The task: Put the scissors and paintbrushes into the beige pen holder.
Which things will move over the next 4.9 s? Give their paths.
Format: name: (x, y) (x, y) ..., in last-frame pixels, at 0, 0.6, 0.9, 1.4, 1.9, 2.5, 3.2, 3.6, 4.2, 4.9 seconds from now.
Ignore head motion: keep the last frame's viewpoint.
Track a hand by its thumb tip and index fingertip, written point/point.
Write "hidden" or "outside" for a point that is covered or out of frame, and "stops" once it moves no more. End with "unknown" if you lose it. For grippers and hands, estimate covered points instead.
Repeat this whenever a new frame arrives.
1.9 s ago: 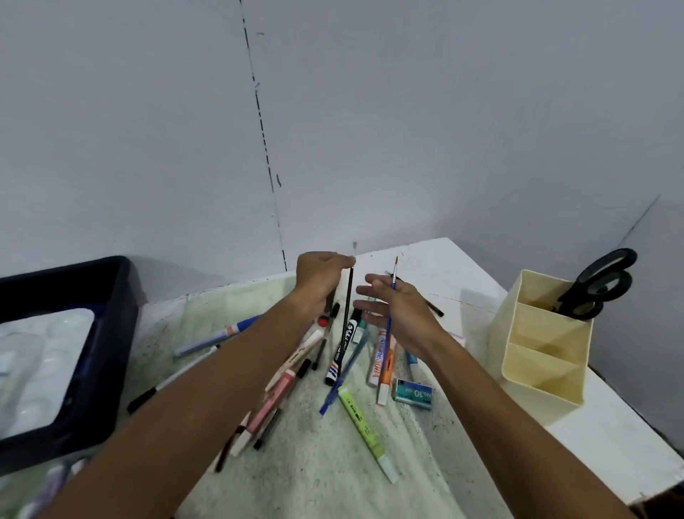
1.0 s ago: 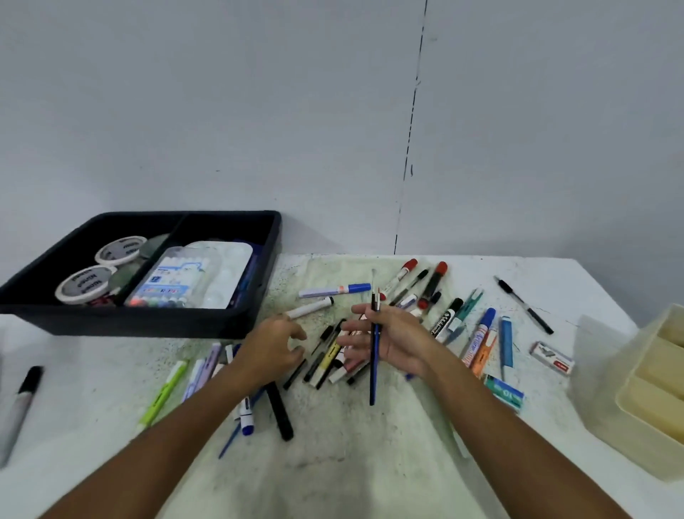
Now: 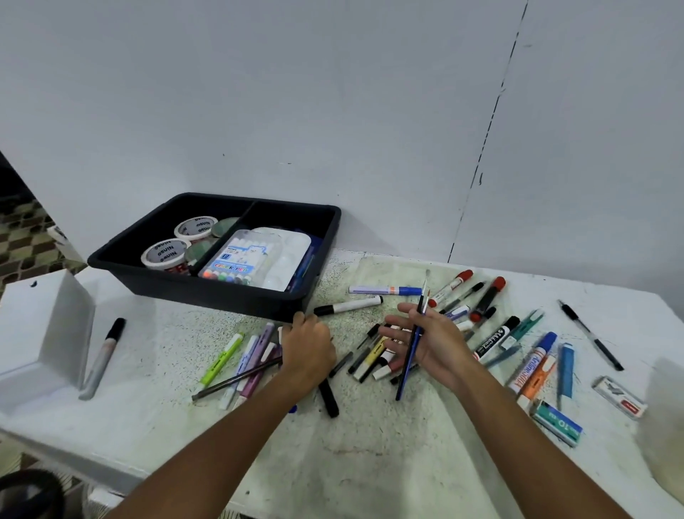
black paintbrush with silver tip: (414, 335) (411, 320) (419, 315) (479, 327) (505, 337) (538, 376) (585, 367) (584, 376) (431, 363) (310, 367)
thin blue paintbrush: (410, 348) (409, 329) (421, 323) (473, 336) (498, 345) (533, 382) (572, 372) (574, 379) (429, 373) (313, 375)
thin blue paintbrush: (326, 366) (389, 304) (421, 306) (476, 332) (509, 336) (552, 369) (581, 373) (582, 388) (426, 381) (282, 376)
white whiteboard marker with black ends: (406, 342) (406, 342) (406, 342) (411, 331) (415, 316) (409, 331) (388, 327) stops
pink highlighter: (420, 354) (420, 354) (420, 354) (420, 354) (416, 346) hidden hidden (412, 350) (403, 354) (403, 354)
all-black marker: (328, 396) (328, 396) (328, 396) (328, 396) (328, 396) (328, 396) (328, 396) (328, 396) (304, 353) hidden
left hand: (324, 337)/(319, 340) (385, 273)/(390, 278) (420, 270)/(423, 271) (408, 361)/(408, 330) (411, 352)/(411, 324) (479, 385)/(483, 341) (449, 369)/(448, 333) (465, 395)/(471, 369) (312, 381)/(311, 364) (225, 375)/(234, 355)
right hand: (409, 313)/(395, 310) (404, 298)/(393, 292) (414, 295)/(402, 295) (482, 304)/(467, 301) (511, 315)/(496, 312) (549, 351)/(534, 346) (596, 347)/(580, 340) (593, 355)/(580, 347) (435, 337)/(425, 331) (312, 340)/(301, 338)

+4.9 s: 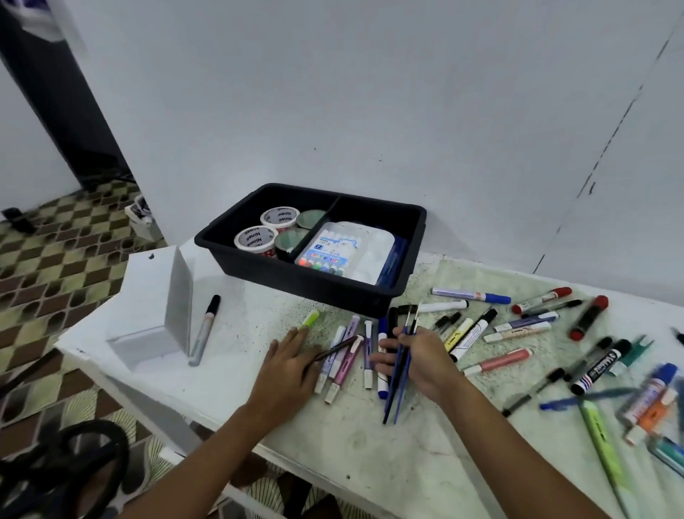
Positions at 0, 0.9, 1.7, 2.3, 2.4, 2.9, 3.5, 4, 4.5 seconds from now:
black paintbrush with silver tip: (400, 364) (493, 323) outside outside outside outside outside outside outside
thin blue paintbrush: (403, 372) (482, 329) outside outside outside outside hidden hidden hidden
thin blue paintbrush: (397, 369) (487, 313) outside outside outside outside outside outside outside
left hand: (320, 360)/(321, 343) (418, 314)/(449, 335) outside outside outside outside outside outside (500, 385)/(479, 355)
right hand: (403, 337)/(391, 334) (491, 302)/(489, 288) outside outside outside outside outside outside (543, 382)/(527, 357)

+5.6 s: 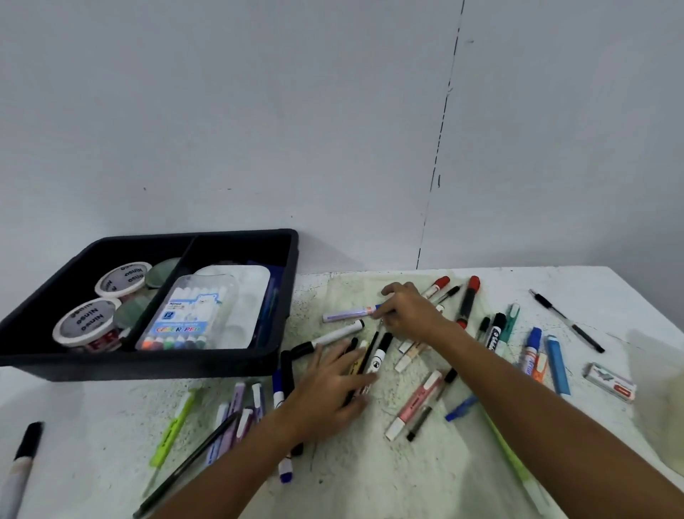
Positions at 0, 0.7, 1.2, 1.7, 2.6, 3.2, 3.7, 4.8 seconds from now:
black paintbrush with silver tip: (366, 358) (388, 341) (623, 332) outside outside outside stops
black acrylic marker with white lettering: (494, 335) (494, 335) (494, 335) (494, 335) (494, 335) (494, 335) (501, 338) (635, 329)
blue-capped marker: (530, 353) (530, 353) (530, 353) (530, 353) (530, 353) (530, 353) (531, 366) (667, 355)
left hand: (367, 392)/(376, 370) (385, 344)/(385, 330) (596, 316)/(607, 302) outside outside outside (510, 358)/(503, 338) (626, 348)/(661, 266)
right hand: (387, 315)/(372, 314) (414, 311)/(407, 317) (653, 277)/(645, 259) outside outside outside (565, 341)/(555, 333) (663, 336)/(681, 286)

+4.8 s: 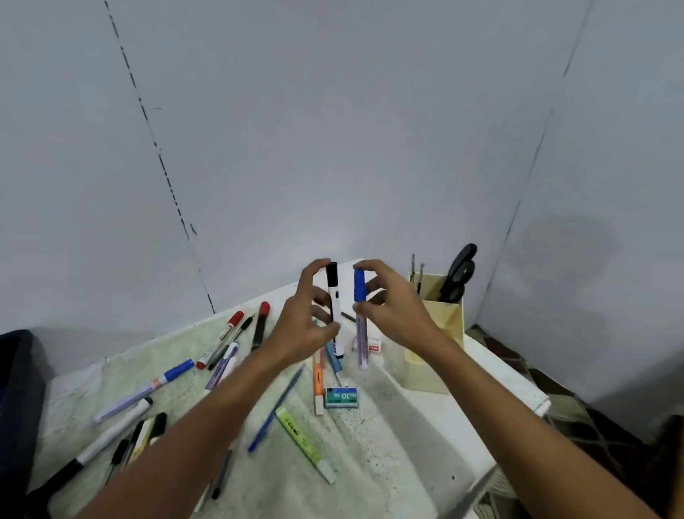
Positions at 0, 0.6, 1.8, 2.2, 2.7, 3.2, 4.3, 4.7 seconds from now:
black acrylic marker with white lettering: (336, 308) (431, 297) (416, 319) stops
blue-capped marker: (361, 317) (442, 297) (428, 312) (425, 319) stops
black marker with red cap: (260, 326) (260, 326) (260, 326) (260, 326) (258, 320) (223, 319) (175, 356) (304, 326)
white marker with red cap: (220, 339) (220, 339) (220, 339) (220, 339) (220, 339) (220, 339) (213, 332) (322, 320)
left hand: (341, 322)/(333, 260) (426, 306)/(426, 278) (401, 328)/(399, 316) (299, 336)/(298, 329) (266, 334)/(258, 323) (230, 337)/(210, 288) (183, 359)/(169, 316) (306, 312)/(298, 282)
right hand: (354, 305)/(352, 268) (440, 294)/(447, 270) (426, 308)/(429, 290) (334, 316)/(328, 299) (304, 326)/(296, 318) (286, 331)/(278, 325) (209, 322)/(212, 293) (319, 300)/(317, 274)

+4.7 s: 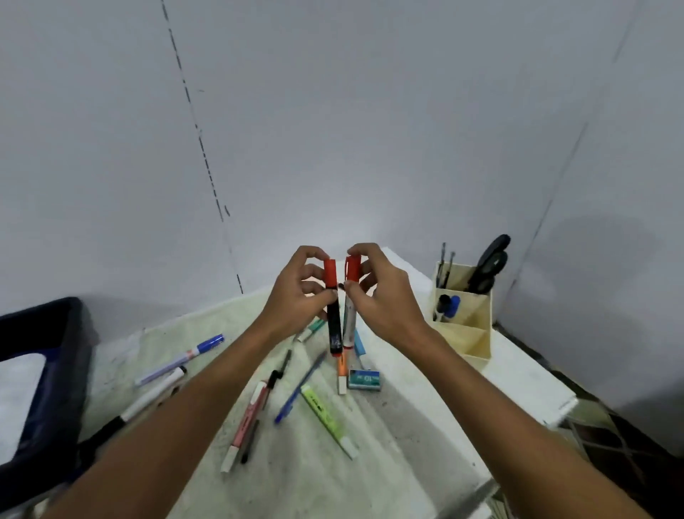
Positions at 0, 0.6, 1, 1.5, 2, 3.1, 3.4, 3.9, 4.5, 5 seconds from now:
black marker with red cap: (332, 306) (500, 287) (484, 302) (471, 308) (466, 312) stops
white marker with red cap: (351, 301) (516, 284) (503, 300) (484, 309) (478, 314) stops
white marker with black cap: (137, 408) (137, 408) (137, 408) (137, 408) (137, 408) (137, 408) (137, 408) (153, 395) (163, 376) (297, 283)
blue-capped marker: (180, 361) (180, 361) (180, 361) (180, 361) (180, 361) (180, 361) (180, 361) (181, 360) (199, 340) (320, 281)
left hand: (334, 294)/(328, 264) (496, 284)/(500, 251) (476, 302)/(487, 284) (469, 308)/(472, 293) (462, 311)/(468, 301) (388, 317)/(389, 298) (248, 354)/(245, 343) (130, 428)/(134, 387) (147, 388)/(131, 353) (291, 273)/(287, 248)
right hand: (348, 282)/(347, 257) (509, 270)/(521, 243) (497, 295)/(506, 279) (478, 311)/(481, 297) (478, 318)/(472, 307) (407, 292)/(400, 278) (296, 325)/(287, 316) (211, 352)/(201, 334) (211, 338)/(214, 329) (315, 268)/(315, 254)

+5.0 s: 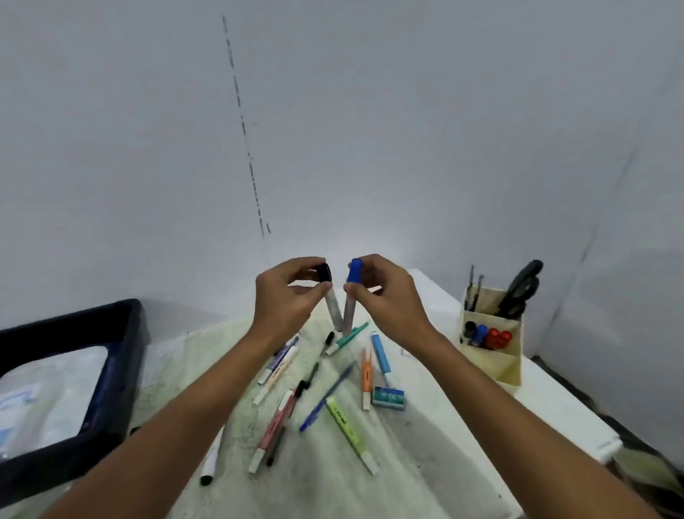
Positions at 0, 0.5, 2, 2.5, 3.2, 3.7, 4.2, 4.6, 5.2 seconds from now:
white marker with black cap: (330, 296) (496, 277) (473, 321) stops
blue-capped marker: (352, 295) (556, 282) (516, 341) (521, 341) (519, 343) (519, 343) (519, 343) (519, 343) hidden
white whiteboard marker with black ends: (212, 455) (212, 455) (212, 455) (212, 455) (212, 455) (213, 436) (228, 427) (288, 385) (279, 393)
left hand: (326, 286)/(323, 264) (483, 270)/(491, 246) (451, 308)/(468, 304) (448, 316)/(474, 304) (273, 364)/(277, 352) (188, 442)/(183, 427) (212, 419)/(210, 417) (277, 423)/(274, 402) (247, 421)/(244, 410)
right hand: (347, 283)/(348, 270) (552, 266)/(561, 249) (513, 344)/(512, 330) (520, 341)/(521, 317) (328, 344)/(320, 332) (216, 422)/(227, 388) (228, 404)/(230, 379) (294, 367)/(289, 337) (280, 374)/(277, 340)

